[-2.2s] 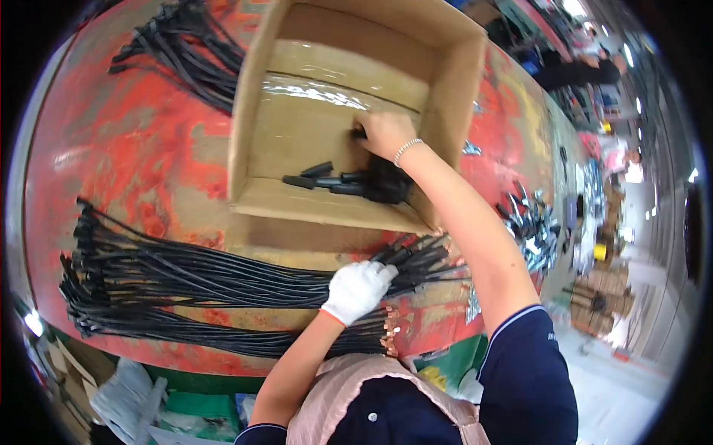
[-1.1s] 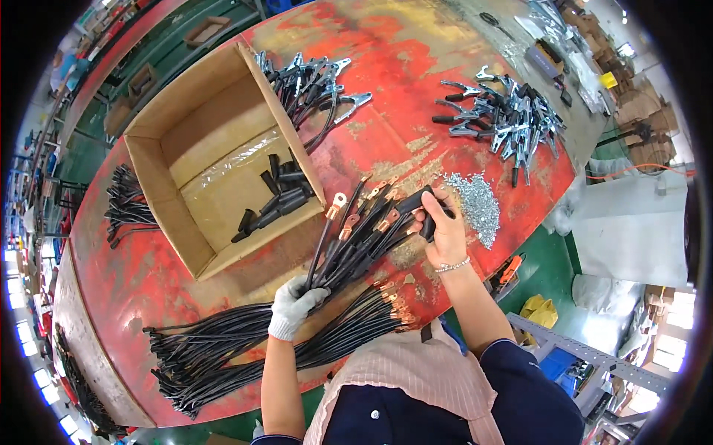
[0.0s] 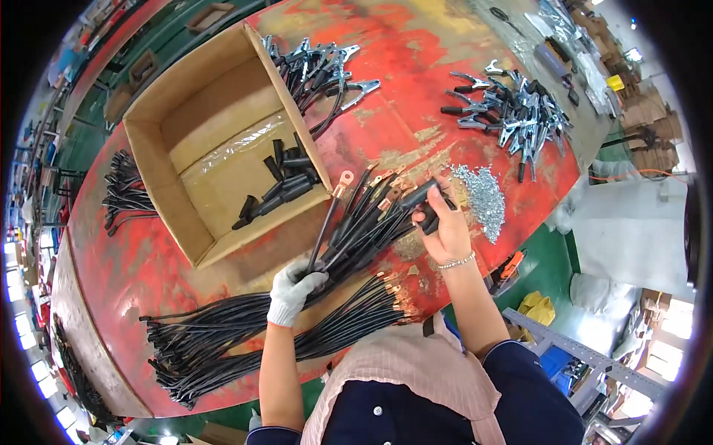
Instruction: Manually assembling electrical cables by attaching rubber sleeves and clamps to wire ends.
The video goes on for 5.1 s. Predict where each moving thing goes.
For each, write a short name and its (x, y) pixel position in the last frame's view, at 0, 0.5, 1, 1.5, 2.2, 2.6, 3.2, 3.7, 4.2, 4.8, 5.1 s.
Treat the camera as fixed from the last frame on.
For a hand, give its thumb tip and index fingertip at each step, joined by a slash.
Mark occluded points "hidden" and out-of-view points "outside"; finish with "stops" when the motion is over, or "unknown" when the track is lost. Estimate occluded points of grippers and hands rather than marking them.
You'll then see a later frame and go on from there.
bundle of black cables with copper lugs: (292, 346) (292, 346) (292, 346) (292, 346) (292, 346) (292, 346) (292, 346) (299, 349) (292, 348) (290, 351) (290, 360)
handful of black rubber sleeves: (428, 205) (426, 198) (373, 269) (428, 191) (421, 199) (415, 210) (392, 246) (433, 266) (398, 248) hidden hidden
left hand: (320, 277)/(319, 267) (320, 279)/(320, 270) (313, 270)/(314, 260) (322, 284)/(325, 274) (322, 283)/(326, 273) (324, 284)/(325, 272) (328, 280)/(329, 269) (344, 347)/(334, 316) (341, 335)/(337, 323) (349, 327)/(348, 318) (353, 327)/(351, 317)
right hand: (432, 189)/(428, 180) (435, 184)/(430, 173) (365, 277)/(371, 263) (439, 181)/(434, 179) (410, 206)/(413, 186) (401, 215)/(409, 201) (369, 257)/(379, 241) (416, 271)/(419, 262) (379, 256)/(377, 240) (310, 163)/(305, 161) (299, 150)/(298, 132)

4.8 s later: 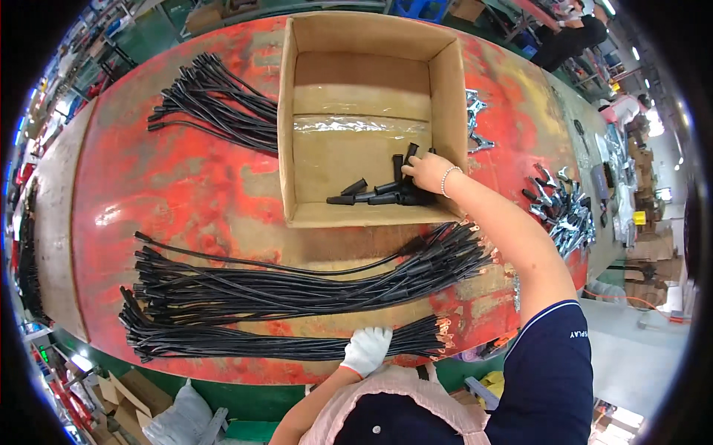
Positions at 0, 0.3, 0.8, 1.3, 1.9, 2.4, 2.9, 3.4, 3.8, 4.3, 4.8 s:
bundle of black cables with copper lugs: (290, 346) (278, 349) (275, 347) (276, 347) (316, 346) (346, 343) (353, 347) stops
handful of black rubber sleeves: hidden (425, 155) (416, 144) (377, 171) (518, 284) (388, 356) (408, 362) (493, 375) (488, 373) (471, 360) (414, 357)
left hand: (382, 342)/(383, 333) (385, 343)/(386, 333) (386, 345)/(387, 334) (386, 347)/(388, 335) (374, 341)/(372, 331) (369, 349)/(367, 317) (372, 358)/(382, 337) (370, 348)/(372, 327) (372, 351)/(373, 327) stops
right hand: (418, 180)/(412, 175) (422, 164)/(425, 148) (402, 154)/(412, 141) (370, 182)/(381, 176) (492, 284)/(495, 269) (379, 371)/(375, 365) (405, 368)/(408, 351) (484, 370)/(491, 365) (480, 372)/(489, 366) (462, 362)/(463, 352) (406, 362)/(407, 347)

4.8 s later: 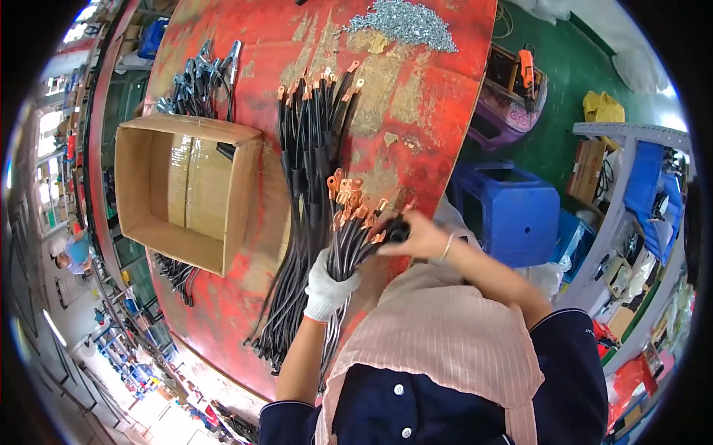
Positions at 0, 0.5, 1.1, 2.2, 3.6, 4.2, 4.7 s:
handful of black rubber sleeves: (394, 231) (432, 172) (399, 158) (403, 181) (403, 193) (391, 196) (373, 253)
left hand: (357, 272)/(341, 251) (353, 267)/(339, 250) (355, 274)/(346, 263) (352, 275)/(345, 265) (351, 278)/(343, 264) (351, 278)/(343, 264) (352, 271)/(333, 255)
right hand: (384, 248)/(380, 230) (411, 190)/(409, 171) (376, 168)/(379, 148) (381, 197)/(380, 178) (396, 201)/(392, 171) (367, 216)/(375, 199) (369, 268)/(370, 241)

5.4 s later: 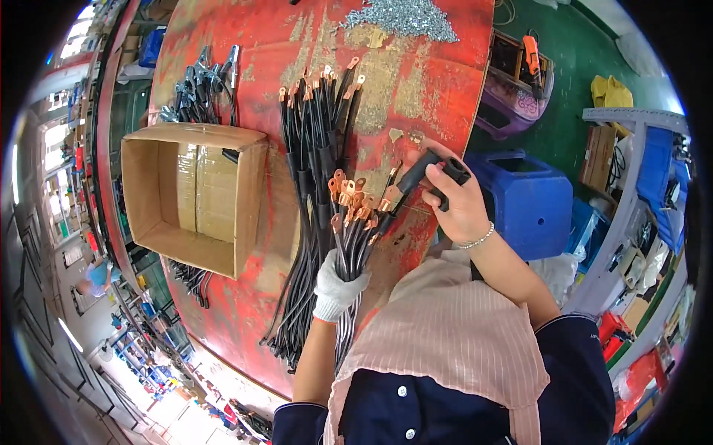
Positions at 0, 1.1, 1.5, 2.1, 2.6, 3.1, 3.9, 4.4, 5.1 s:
handful of black rubber sleeves: (439, 175) (445, 226) (431, 226) (419, 240) (400, 248) (387, 186) (389, 176) (404, 176) (385, 244)
right hand: (433, 167)/(425, 144) (421, 232)/(423, 200) (407, 234)/(413, 205) (392, 248)/(394, 224) (394, 258)/(398, 236) (370, 191)/(370, 162) (366, 190)/(372, 160) (382, 197)/(388, 160) (374, 260)/(384, 237)

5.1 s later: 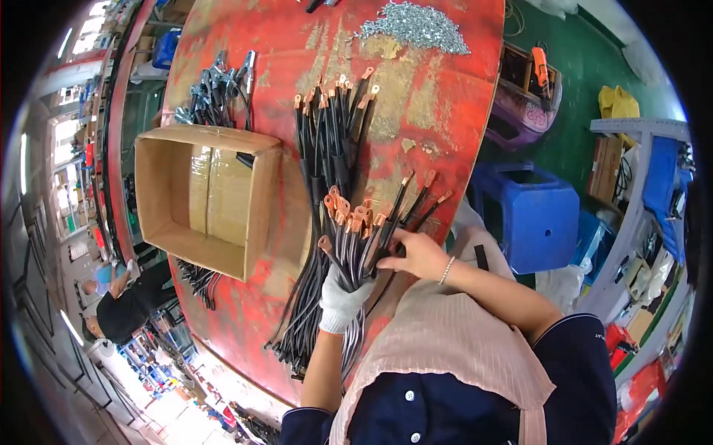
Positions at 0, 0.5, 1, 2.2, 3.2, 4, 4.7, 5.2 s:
bundle of black cables with copper lugs: (350, 291) (340, 298) (348, 296) (361, 302) (369, 308) stops
handful of black rubber sleeves: (394, 251) (402, 177) (378, 183) hidden hidden hidden hidden hidden
handful of black rubber sleeves: hidden hidden hidden hidden (265, 146) (253, 141) (246, 155) (247, 180)
left hand: (370, 280)/(363, 268) (360, 289)/(358, 282) (370, 294)/(369, 284) (392, 249)/(378, 243) (399, 244)/(393, 235) stops
right hand: (384, 266)/(394, 245) (401, 174)/(391, 154) (389, 174)/(372, 156) (386, 290)/(387, 278) (282, 148)/(272, 147) (248, 138)/(251, 133) (249, 150)/(242, 153) (248, 181)/(245, 183)

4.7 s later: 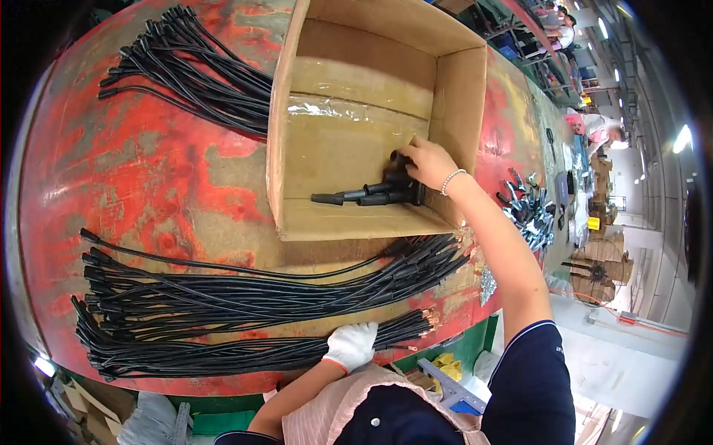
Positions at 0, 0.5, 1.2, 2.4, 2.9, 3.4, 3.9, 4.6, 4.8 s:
bundle of black cables with copper lugs: (262, 356) (263, 356) hidden (261, 355) (263, 355) (262, 354) (260, 351) (338, 353) (343, 359)
handful of black rubber sleeves: (401, 159) (384, 171) (400, 154) (373, 185) (400, 160) (413, 172) (447, 197) (458, 357) (448, 348)
right hand: (411, 167)/(403, 153) (386, 176)/(374, 163) (408, 133)/(393, 133) (380, 192)/(370, 179) (401, 171)/(395, 152) (400, 198)/(397, 183) (438, 205)/(449, 198) (464, 352)/(461, 341) (457, 344)/(453, 334)

